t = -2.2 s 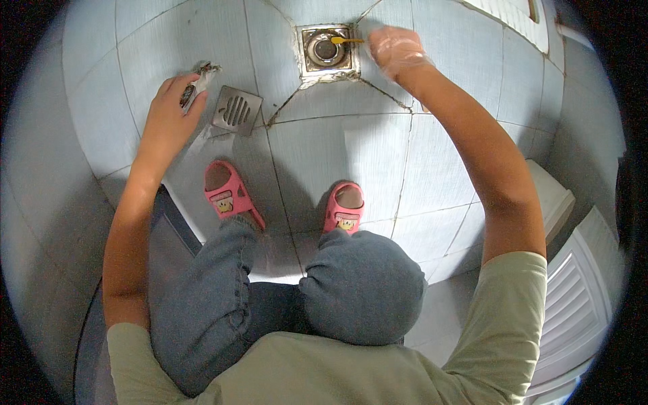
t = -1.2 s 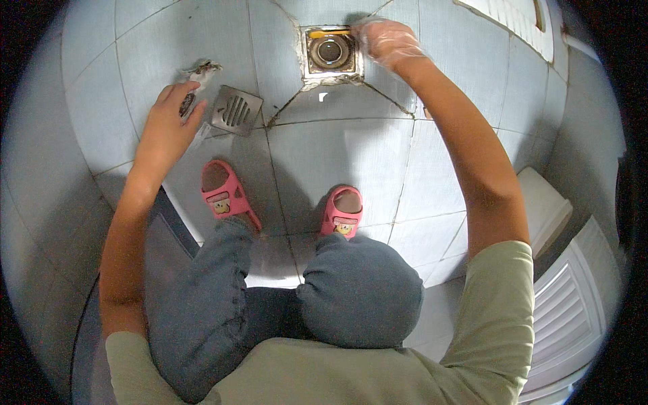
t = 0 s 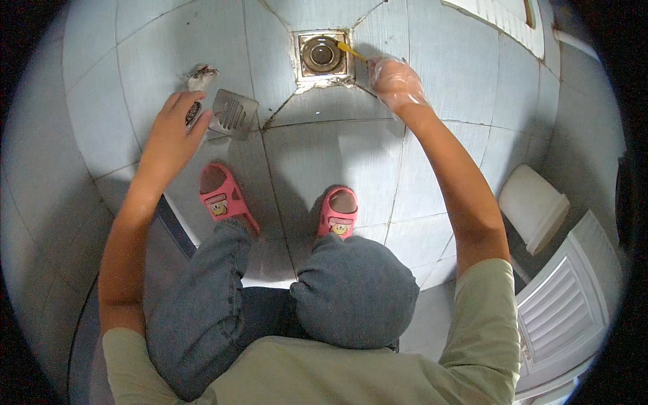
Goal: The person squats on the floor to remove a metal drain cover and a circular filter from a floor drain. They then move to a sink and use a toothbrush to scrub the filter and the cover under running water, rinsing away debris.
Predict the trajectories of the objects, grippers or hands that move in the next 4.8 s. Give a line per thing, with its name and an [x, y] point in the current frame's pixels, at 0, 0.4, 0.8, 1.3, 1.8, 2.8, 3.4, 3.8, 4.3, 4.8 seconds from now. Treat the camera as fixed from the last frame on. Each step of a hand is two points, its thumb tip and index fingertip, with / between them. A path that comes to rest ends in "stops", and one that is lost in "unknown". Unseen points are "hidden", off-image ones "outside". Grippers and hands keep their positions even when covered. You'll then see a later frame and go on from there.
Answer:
yellow toothbrush: [359, 57] [319, 89] [317, 89] [316, 69] [328, 87] [329, 90] [314, 77] [345, 67] [332, 52] [340, 74]
round perforated metal filter: [192, 113] [195, 116] [196, 119] [202, 115] [266, 82] [266, 75] [263, 77] [262, 79] [260, 73] [260, 73]
left hand: [205, 114]/[202, 94] [206, 116]/[204, 97] [208, 119]/[206, 101] [216, 115]/[214, 101] [262, 74]/[261, 65] [263, 94]/[271, 73] [264, 98]/[271, 78] [258, 100]/[263, 82] [263, 107]/[268, 90] [258, 110]/[263, 93]
right hand: [376, 73]/[377, 69] [326, 103]/[329, 102] [328, 99]/[329, 100] [324, 83]/[326, 89] [335, 98]/[336, 98] [333, 107]/[333, 105] [318, 84]/[320, 88] [354, 70]/[355, 69] [352, 61]/[348, 57] [351, 77]/[356, 80]

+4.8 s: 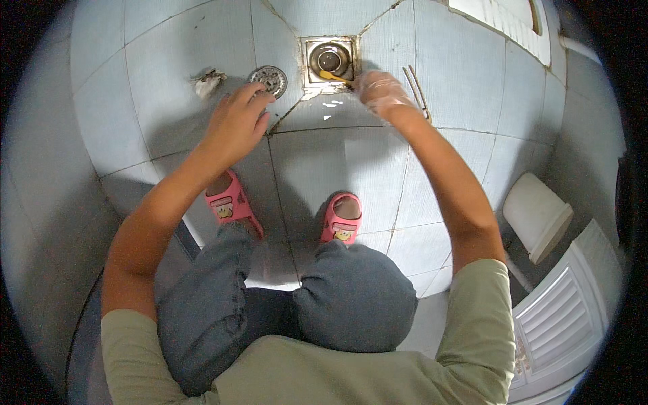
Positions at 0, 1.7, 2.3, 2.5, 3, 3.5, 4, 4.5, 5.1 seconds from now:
yellow toothbrush: [345, 81] [339, 74] [357, 87] [356, 87] [355, 87] [352, 87] [338, 74] [335, 77] [345, 62]
cylindrical metal drain core: [329, 61] [329, 61] [339, 70] [343, 70] [338, 72] [264, 29] stops
left hand: [264, 116]/[269, 99] [309, 79]/[314, 61] [324, 76]/[332, 51] [331, 79]/[349, 61] [332, 83]/[341, 59] [260, 42]/[257, 19] [247, 47]/[248, 20] [240, 42]/[244, 15] [249, 43]/[257, 21]
right hand: [356, 84]/[361, 86] [347, 85]/[342, 75] [368, 102]/[365, 93] [365, 104]/[362, 94] [364, 106]/[361, 97] [369, 106]/[364, 91] [347, 81]/[344, 79] [345, 88]/[343, 72] [358, 79]/[357, 80]

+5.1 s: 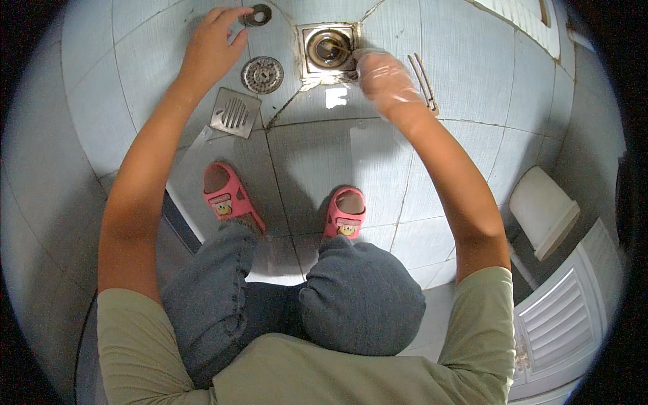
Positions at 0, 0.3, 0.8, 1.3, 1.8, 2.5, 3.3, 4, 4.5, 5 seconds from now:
yellow toothbrush: [347, 51] [341, 53] [340, 58] [333, 74] [353, 45] [343, 49] [337, 57] [345, 51] [338, 50] [369, 79]
left hand: [244, 33]/[251, 9] [248, 33]/[256, 11] [249, 36]/[254, 17] [250, 38]/[259, 19] [261, 46]/[268, 29] [249, 55]/[254, 40] [251, 59]/[255, 44] [251, 61]/[256, 47] [247, 61]/[252, 49] [267, 78]/[273, 67]
right hand: [362, 69]/[361, 69] [358, 66]/[359, 63] [350, 70]/[344, 68] [349, 94]/[339, 79] [366, 69]/[360, 64] [359, 64]/[360, 64] [344, 72]/[339, 68] [354, 59]/[357, 58] [350, 60]/[352, 62] [374, 101]/[373, 85]

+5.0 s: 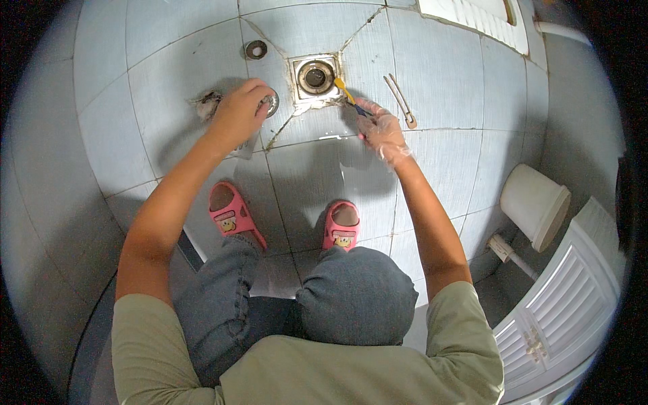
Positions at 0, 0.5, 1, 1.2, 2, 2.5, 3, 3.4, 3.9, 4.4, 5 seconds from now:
yellow toothbrush: [351, 100] [332, 82] [324, 85] [329, 85] [367, 111] [372, 127] [371, 127] [367, 127] [375, 128] [377, 129] [405, 100]
cylindrical metal drain core: [256, 50] [256, 50] [256, 50] [256, 50] [256, 50] [256, 50] [256, 50] [256, 50] [256, 50] [262, 48] [346, 43]
left hand: [265, 104]/[270, 94] [275, 106]/[279, 98] [267, 104]/[272, 95] [265, 104]/[270, 96] [311, 86]/[311, 82] [318, 92]/[313, 82] [317, 100]/[309, 82] [320, 103]/[314, 84] [313, 94]/[310, 86] [269, 54]/[262, 36] [346, 61]/[348, 31]
right hand: [357, 119]/[355, 106] [347, 89]/[345, 88] [331, 103]/[329, 101] [337, 95]/[338, 94] [379, 130]/[371, 117] [380, 146]/[374, 135] [378, 145]/[372, 138] [375, 145]/[370, 139] [382, 147]/[375, 140] [383, 147]/[375, 142] [416, 131]/[409, 118]

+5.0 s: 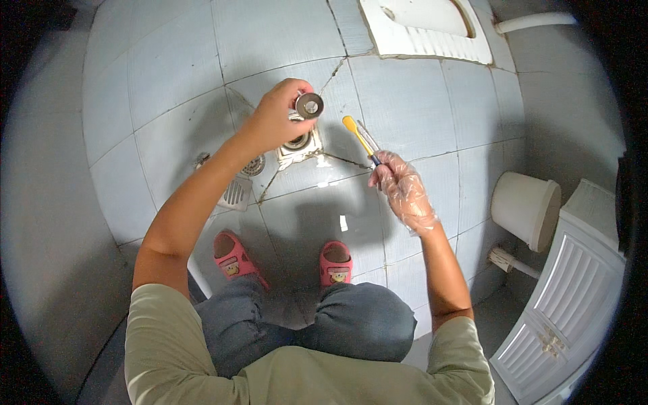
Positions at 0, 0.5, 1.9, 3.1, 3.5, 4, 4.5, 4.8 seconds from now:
yellow toothbrush: [367, 145] [359, 120] [348, 121] [379, 125] [362, 133] [351, 129] [359, 123] [296, 170]
cylindrical metal drain core: [308, 106] [331, 124] [322, 124] [331, 110] [333, 111] [328, 116] [270, 113] [192, 176]
left hand: [312, 120]/[311, 93] [332, 141]/[340, 111] [323, 138]/[323, 109] [335, 128]/[337, 95] [335, 126]/[337, 102] [335, 129]/[328, 104] [278, 123]/[274, 107] [192, 164]/[194, 163]
right hand: [379, 170]/[373, 160] [397, 137]/[369, 113] [380, 138]/[359, 117] [391, 142]/[382, 139] [377, 151]/[365, 132] [369, 144]/[355, 127] [370, 143]/[362, 125] [302, 178]/[304, 171]

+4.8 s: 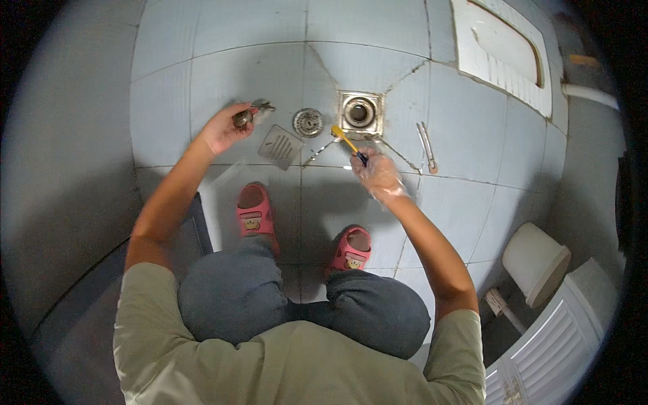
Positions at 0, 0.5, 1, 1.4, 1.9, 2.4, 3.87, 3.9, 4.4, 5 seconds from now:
yellow toothbrush: [352, 147] [325, 108] [348, 132] [347, 139] [363, 154] [375, 165] hidden hidden hidden hidden
square slotted metal drain cover: [280, 146] [283, 144] [285, 145] [287, 146] [271, 137] [265, 139] hidden hidden hidden hidden
round perforated metal filter: [308, 123] [309, 122] [325, 146] [327, 153] [340, 167] [353, 177] hidden hidden hidden hidden
left hand: [246, 106]/[248, 106] [287, 153]/[270, 132] [291, 163]/[275, 135] [289, 162]/[278, 133] [268, 161]/[292, 136] [260, 142]/[261, 123] unknown
right hand: [357, 157]/[359, 151] [329, 124]/[335, 124] [346, 150]/[349, 152] [345, 159]/[348, 160] [353, 170]/[357, 173] [365, 183]/[368, 185] unknown

